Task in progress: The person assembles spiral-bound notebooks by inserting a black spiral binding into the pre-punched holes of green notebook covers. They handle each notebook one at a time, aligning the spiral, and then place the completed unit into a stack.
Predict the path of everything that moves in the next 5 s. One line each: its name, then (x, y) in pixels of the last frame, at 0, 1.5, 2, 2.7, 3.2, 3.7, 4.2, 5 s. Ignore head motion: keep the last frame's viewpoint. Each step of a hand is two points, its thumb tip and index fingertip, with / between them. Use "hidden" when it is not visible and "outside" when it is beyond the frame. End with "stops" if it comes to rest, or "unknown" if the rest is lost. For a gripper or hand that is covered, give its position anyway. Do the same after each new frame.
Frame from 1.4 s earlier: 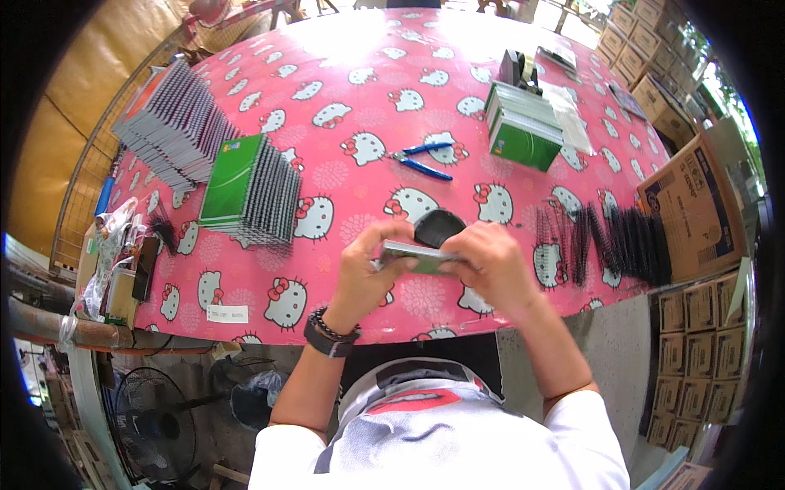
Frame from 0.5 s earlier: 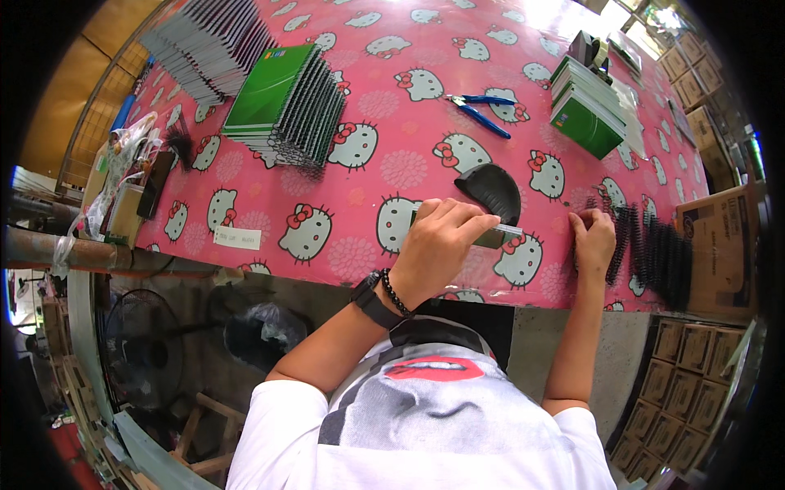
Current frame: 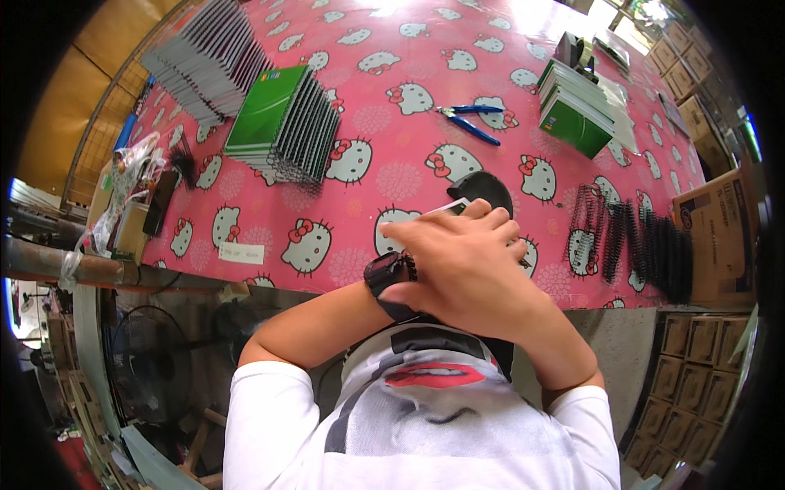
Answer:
green notebook: (449, 209) (492, 248) (491, 251) (485, 254) (417, 235) (416, 235) (414, 231) (418, 227)
black curved rubber pad: (486, 190) (486, 190) (486, 190) (486, 190) (486, 190) (486, 190) (477, 207) (476, 195)
black spiral coil: hidden hidden (592, 230) (538, 261) (524, 261) (517, 284) (509, 286) (510, 291)
black spiral coil: (577, 224) (579, 215) (520, 200) (520, 200) (520, 200) (539, 200) (559, 212) (559, 212)
left hand: (502, 272)/(506, 252) (474, 249)/(486, 235) (478, 251)/(485, 237) (474, 254)/(481, 243) (494, 267)/(501, 252) (486, 280)/(491, 263) (483, 282)/(486, 263) (478, 284)/(479, 261)
right hand: (409, 289)/(398, 229) (597, 233)/(605, 198) (581, 215)/(590, 194) (532, 268)/(527, 252) (524, 274)/(516, 250) (536, 225)/(541, 207) (494, 238)/(477, 199) (470, 217)/(476, 171)

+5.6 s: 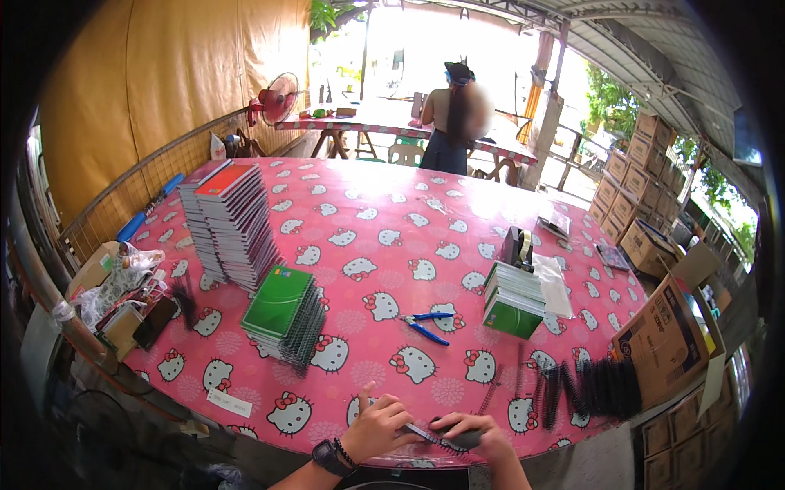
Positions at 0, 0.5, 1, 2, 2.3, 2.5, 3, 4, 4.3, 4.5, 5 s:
green notebook: (413, 431) (400, 425) (388, 419) (400, 424) (395, 407) (402, 405) (391, 408) (259, 272) (278, 295) stops
black curved rubber pad: (461, 435) (442, 440) (433, 429) (410, 403) (446, 375) stops
black spiral coil: (449, 445) (409, 429) (398, 422) (401, 417) (401, 402) (400, 393) (400, 402) (277, 291) (297, 304) stops
left hand: (416, 436)/(410, 425) (412, 438)/(413, 398) (383, 417)/(364, 378) (366, 407)/(373, 395) (373, 395)/(378, 383) (384, 394)/(387, 384) (390, 405)/(392, 397) (211, 278)/(209, 268) (260, 308)/(241, 295) (271, 309)/(262, 300) (214, 312)/(218, 299)
right hand: (464, 443)/(442, 431) (439, 441)/(426, 431) (424, 434)/(412, 424) (404, 414)/(403, 399) (394, 410)/(401, 389) (401, 403)/(406, 387) (398, 407)/(407, 395) (459, 413)/(460, 400) (454, 416)/(454, 404) (437, 414)/(437, 403) (516, 320)/(518, 315)

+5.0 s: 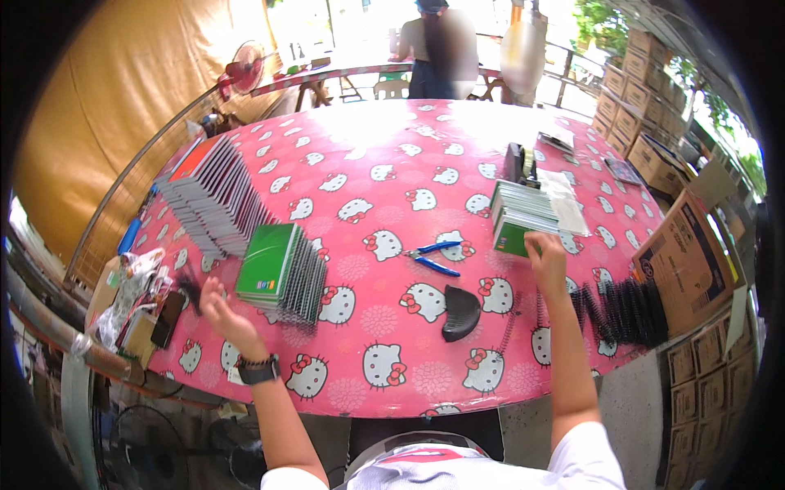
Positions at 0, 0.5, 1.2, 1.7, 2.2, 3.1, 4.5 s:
green notebook: (518, 241) (483, 245) (419, 351) (431, 355) (428, 357) (425, 357) (439, 368)
black spiral coil: (509, 326) (509, 326) (509, 326) (510, 309) (467, 349) (467, 355) (469, 371)
left hand: (210, 294)/(213, 279) (351, 334)/(326, 318) (408, 366)/(404, 339) (418, 358)/(427, 351) (420, 357)/(426, 347) (428, 364)/(430, 349) (440, 378)/(442, 365)
right hand: (527, 244)/(528, 237) (504, 246)/(502, 242) (421, 342)/(424, 326) (502, 306)/(506, 296) (460, 355)/(454, 346) (455, 359)/(449, 336) (458, 356)/(460, 317)

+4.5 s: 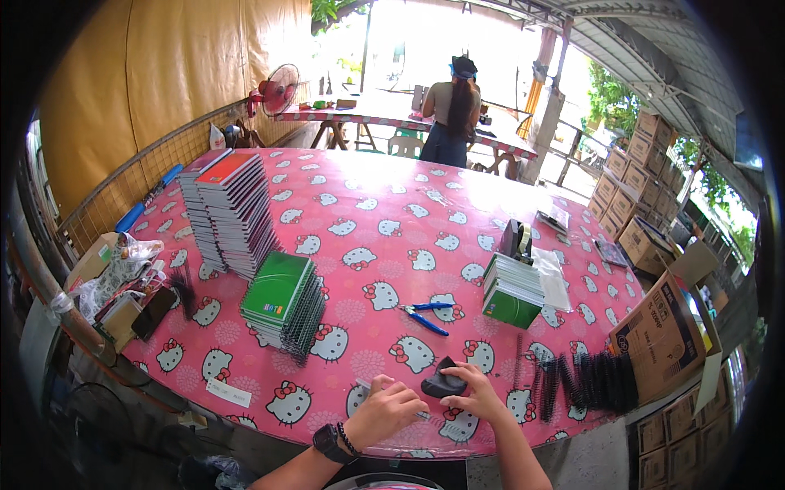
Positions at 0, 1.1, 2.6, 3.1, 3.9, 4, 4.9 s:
green notebook: (420, 414) (408, 413) (403, 396) (404, 399) (413, 390) (413, 392) (415, 408)
black curved rubber pad: (443, 381) (441, 414) (426, 381) (424, 376) (457, 371) stops
black spiral coil: (449, 419) (423, 418) (408, 396) (406, 398) (413, 371) (411, 372) (409, 384)
left hand: (420, 423)/(423, 412) (410, 418)/(406, 407) (396, 398)/(382, 379) (395, 398)/(383, 380) (396, 372)/(398, 365) (397, 374)/(399, 366) (395, 383)/(391, 381)
right hand: (438, 406)/(444, 371) (454, 422)/(436, 409) (426, 393)/(420, 383) (418, 388)/(430, 362) (413, 381)/(414, 362) (414, 380)/(414, 361) (402, 386)/(413, 377)

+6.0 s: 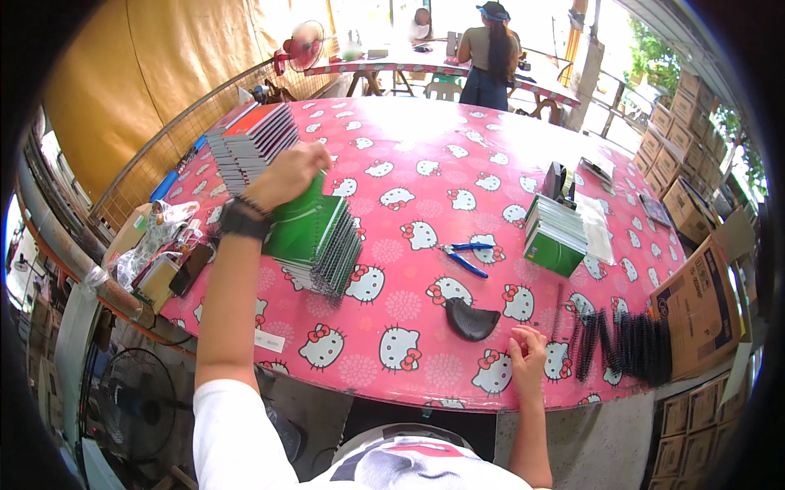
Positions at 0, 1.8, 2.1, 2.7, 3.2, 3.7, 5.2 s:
green notebook: (294, 202) (307, 225) stops
green notebook: (553, 255) (426, 349) (429, 347) (455, 353) (447, 338) (442, 342) (390, 334)
black spiral coil: (558, 311) (558, 311) (558, 311) (558, 305) (538, 308) (493, 333) (482, 365)
left hand: (321, 160)/(321, 163) (419, 353)/(418, 341) (422, 350)/(418, 335) (440, 358)/(458, 351) (434, 343)/(445, 338) (435, 336)/(443, 328) (453, 364)/(453, 349)
right hand: (512, 341)/(514, 333) (456, 354)/(459, 345) (456, 337)/(456, 335) (548, 310)/(558, 309) (534, 317)/(530, 302) (482, 340)/(480, 328) (484, 324)/(499, 305)

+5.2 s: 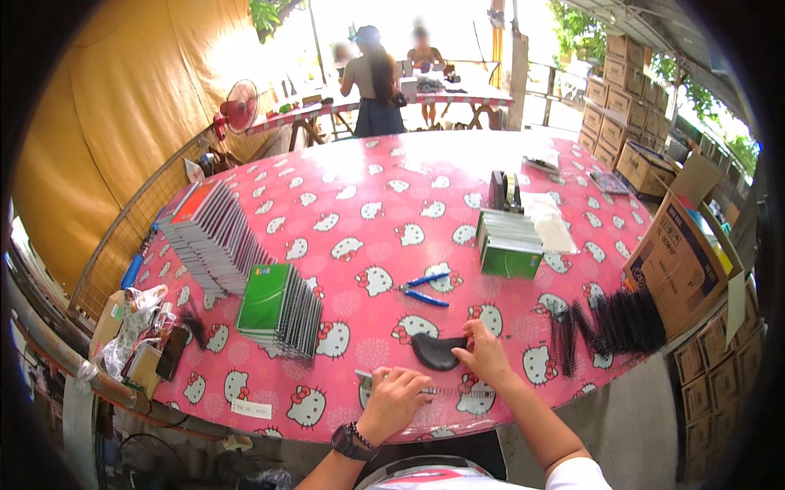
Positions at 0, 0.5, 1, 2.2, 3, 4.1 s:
green notebook: (367, 382) (367, 380) (408, 403) (398, 405) (391, 399) (393, 386)
black curved rubber pad: (437, 352) (432, 360) (420, 370) (429, 404) (415, 377) (395, 365)
black spiral coil: (459, 393) (452, 400) (446, 397) (410, 408) (408, 394) (396, 384)
left hand: (433, 397)/(429, 383) (431, 401)/(428, 387) (414, 400)/(400, 390) (404, 409)/(396, 399) (387, 402)/(366, 378) (384, 387)/(369, 367)
right hand: (457, 350)/(467, 328) (430, 376)/(445, 341) (449, 376)/(443, 366) (445, 406)/(433, 391) (426, 392)/(413, 381) (399, 378)/(395, 357)

